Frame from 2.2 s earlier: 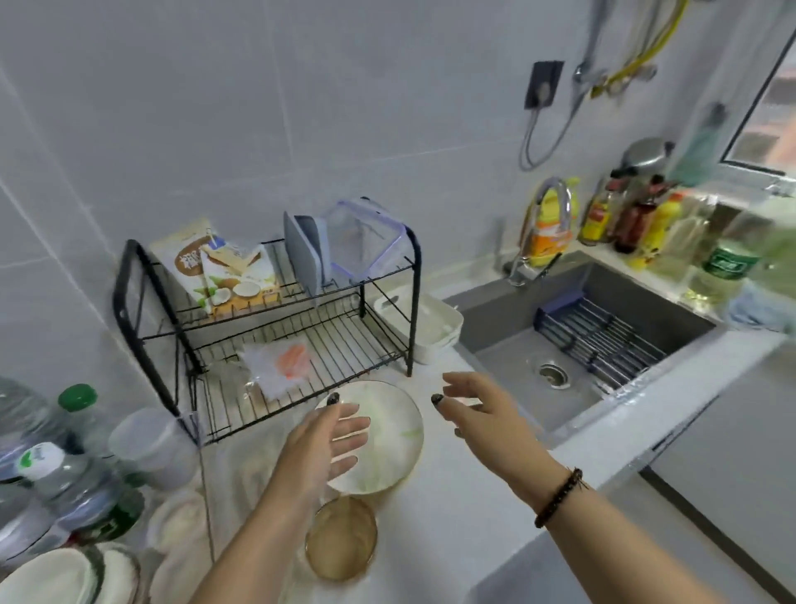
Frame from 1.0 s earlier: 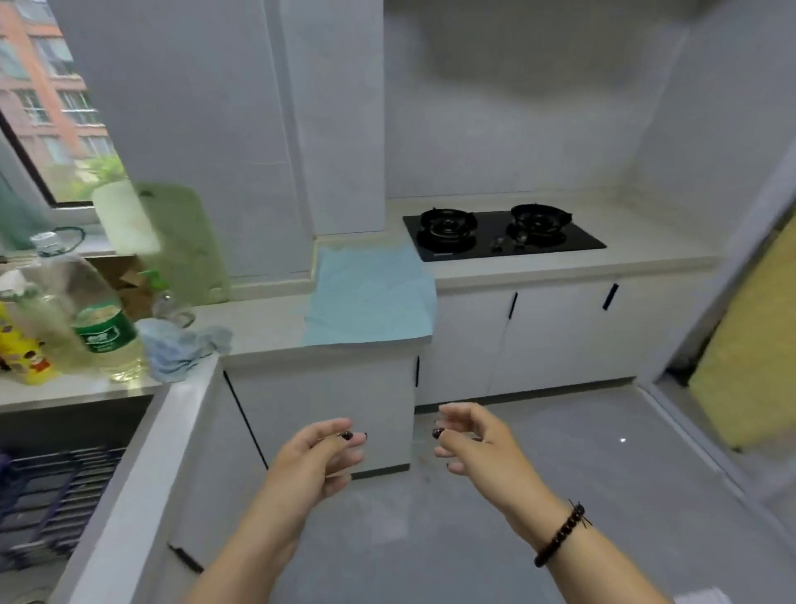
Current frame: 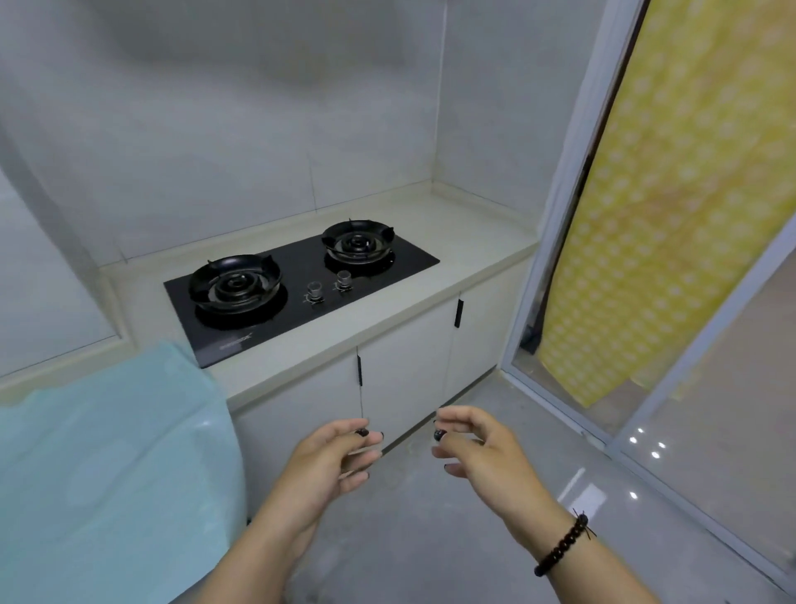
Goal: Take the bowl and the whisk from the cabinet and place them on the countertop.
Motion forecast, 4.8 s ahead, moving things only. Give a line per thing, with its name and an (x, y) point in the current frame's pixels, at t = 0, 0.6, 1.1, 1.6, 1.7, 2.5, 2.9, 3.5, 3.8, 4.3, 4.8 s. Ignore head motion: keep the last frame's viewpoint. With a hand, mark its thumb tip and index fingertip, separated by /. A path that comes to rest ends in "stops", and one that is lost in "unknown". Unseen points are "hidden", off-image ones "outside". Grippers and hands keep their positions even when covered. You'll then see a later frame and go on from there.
white cabinet door with black handle: (292, 423) (292, 423) (292, 423) (293, 426) (292, 431) (301, 443) (301, 459) (290, 497) (283, 545) (266, 541) (209, 547)
left hand: (359, 436)/(370, 424) (392, 334)/(391, 329) (369, 334)/(369, 333) (367, 346)/(367, 348) (370, 348)/(365, 353) (392, 395)/(380, 392) (395, 431)/(388, 420) (299, 510)/(327, 477) (272, 564)/(290, 537) (293, 506)/(264, 531) (314, 429)/(310, 431)
right hand: (442, 439)/(433, 415) (457, 314)/(449, 307) (409, 291)/(402, 287) (403, 299)/(397, 297) (405, 302)/(399, 300) (381, 337)/(379, 344) (367, 372)/(364, 397) (348, 447)/(345, 485) (322, 479)/(315, 516) (342, 423)/(335, 441) (341, 397)/(338, 403)

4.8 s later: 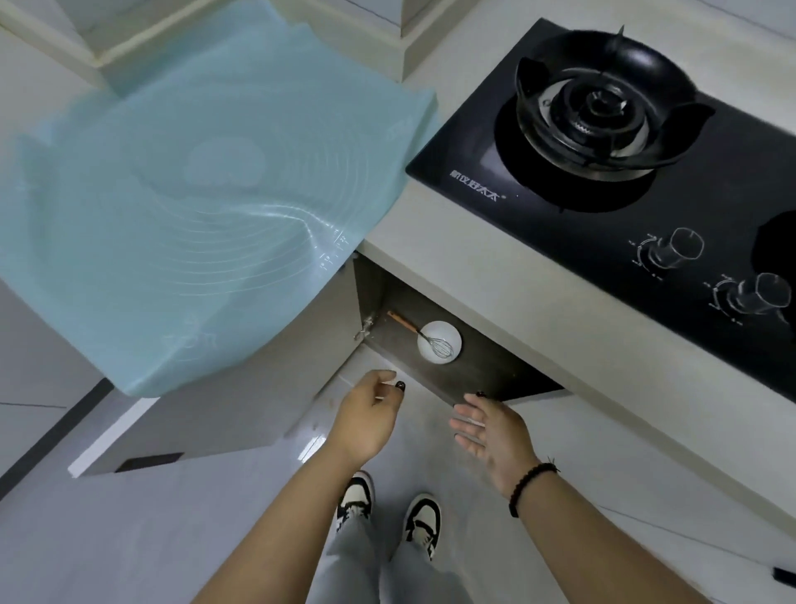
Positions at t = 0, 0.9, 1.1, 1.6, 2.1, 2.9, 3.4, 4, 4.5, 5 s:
white bowl: (439, 342) (439, 342) (439, 344) (440, 342) (435, 336) (423, 398) (461, 434) (414, 399) (403, 454) (429, 509)
whisk with orange handle: (422, 335) (422, 335) (423, 333) (424, 332) (413, 327) (373, 399) (372, 418) (339, 352) (344, 391) (362, 431)
white cabinet door with black handle: (255, 392) (255, 392) (255, 392) (255, 392) (255, 392) (255, 392) (255, 392) (225, 412) (221, 422) (298, 426)
left hand: (396, 387)/(397, 377) (412, 348)/(413, 348) (409, 345)/(410, 347) (404, 343)/(406, 346) (414, 344)/(411, 344) (391, 416)/(388, 396) (409, 527)/(399, 443) (71, 430)/(85, 414) (126, 494)/(106, 473) (285, 536)/(283, 503)
right hand: (473, 400)/(463, 397) (447, 360)/(448, 361) (443, 360)/(446, 354) (442, 363)/(448, 351) (443, 350)/(446, 344) (445, 434)/(445, 395) (499, 476)/(487, 417) (442, 490)/(448, 405) (430, 552)/(437, 469) outside/(465, 525)

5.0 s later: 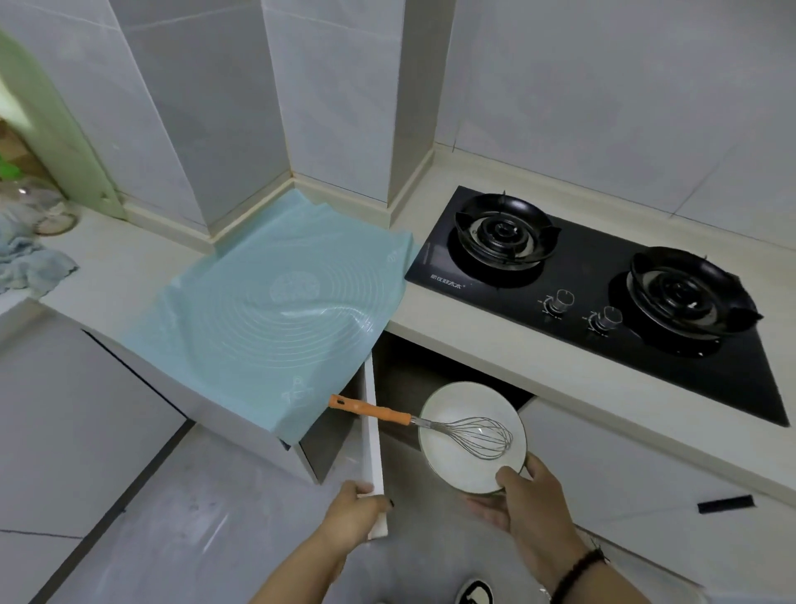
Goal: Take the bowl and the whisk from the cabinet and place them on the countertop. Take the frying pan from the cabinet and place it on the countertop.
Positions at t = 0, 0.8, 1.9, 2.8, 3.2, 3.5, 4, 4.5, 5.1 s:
white bowl: (473, 437) (667, 415) outside outside outside (794, 287) (795, 280) stops
whisk with orange handle: (422, 422) (621, 392) outside outside outside outside outside outside outside
white cabinet door with black handle: (372, 442) (403, 390) stops
left hand: (386, 500)/(376, 490) (666, 439)/(659, 409) outside outside outside (791, 285)/outside (794, 271)/outside outside outside
right hand: (495, 480)/(491, 446) (724, 462)/(705, 430) outside outside outside outside outside outside outside

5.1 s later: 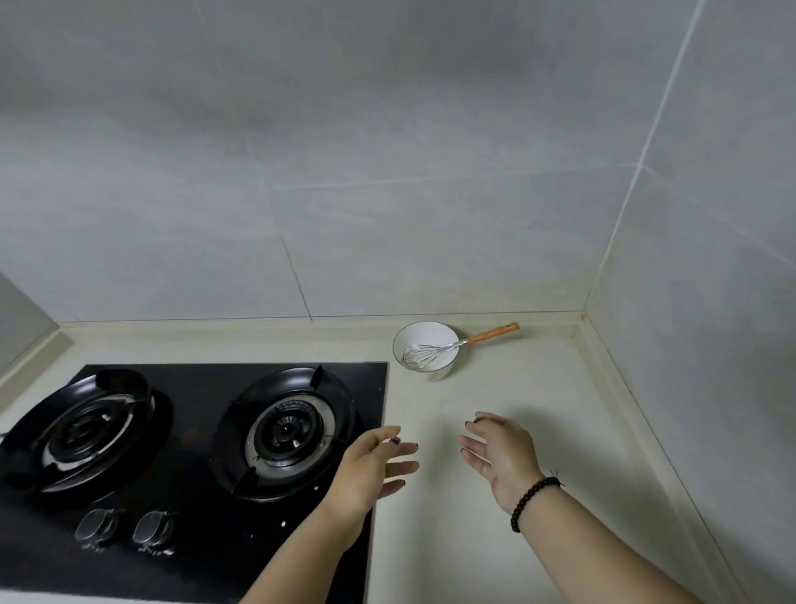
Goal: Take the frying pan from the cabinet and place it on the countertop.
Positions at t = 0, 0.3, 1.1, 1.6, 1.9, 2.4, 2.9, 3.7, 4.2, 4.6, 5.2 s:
left hand: (398, 445)/(404, 434) (405, 522)/(409, 502) outside outside outside outside outside outside outside outside outside
right hand: (475, 427)/(472, 418) (496, 512)/(485, 499) outside outside outside outside outside outside outside outside outside

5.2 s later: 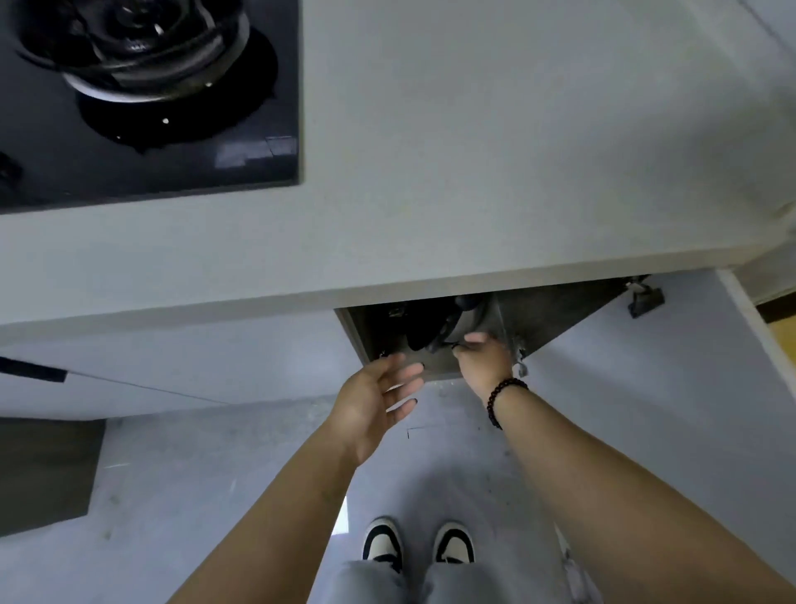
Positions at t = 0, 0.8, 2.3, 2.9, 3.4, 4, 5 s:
black two-handled frying pan: (424, 325) (431, 292) (416, 301) (442, 310) (464, 327) (461, 367) (534, 596)
left hand: (393, 361)/(408, 358) (397, 350)/(412, 346) (396, 346)/(410, 342) (411, 324)/(427, 319) (433, 351)/(446, 341) (421, 397)/(438, 373) outside
right hand: (460, 347)/(462, 340) (440, 287)/(441, 296) (419, 277)/(427, 281) (479, 316)/(469, 324) (510, 342)/(499, 340) (546, 410)/(535, 402) outside/(662, 588)

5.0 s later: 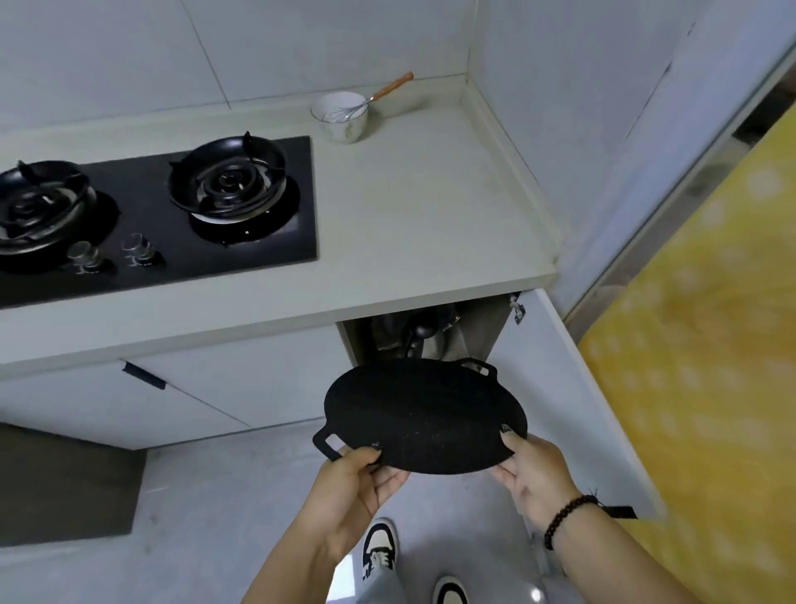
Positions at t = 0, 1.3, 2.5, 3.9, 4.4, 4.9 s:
black two-handled frying pan: (424, 416) (468, 338) (464, 283) (365, 250) (380, 234) (420, 189)
white cabinet door with black handle: (566, 399) (533, 410) (430, 394) (430, 394) (430, 394) hidden
left hand: (382, 455)/(397, 435) (426, 400)/(435, 368) (437, 345)/(436, 313) (269, 235)/(282, 238) (296, 229)/(299, 233) (359, 193)/(354, 198)
right hand: (498, 429)/(491, 426) (580, 470)/(608, 433) (572, 356)/(561, 360) (464, 255)/(450, 238) (485, 226)/(472, 224) (483, 167)/(475, 172)

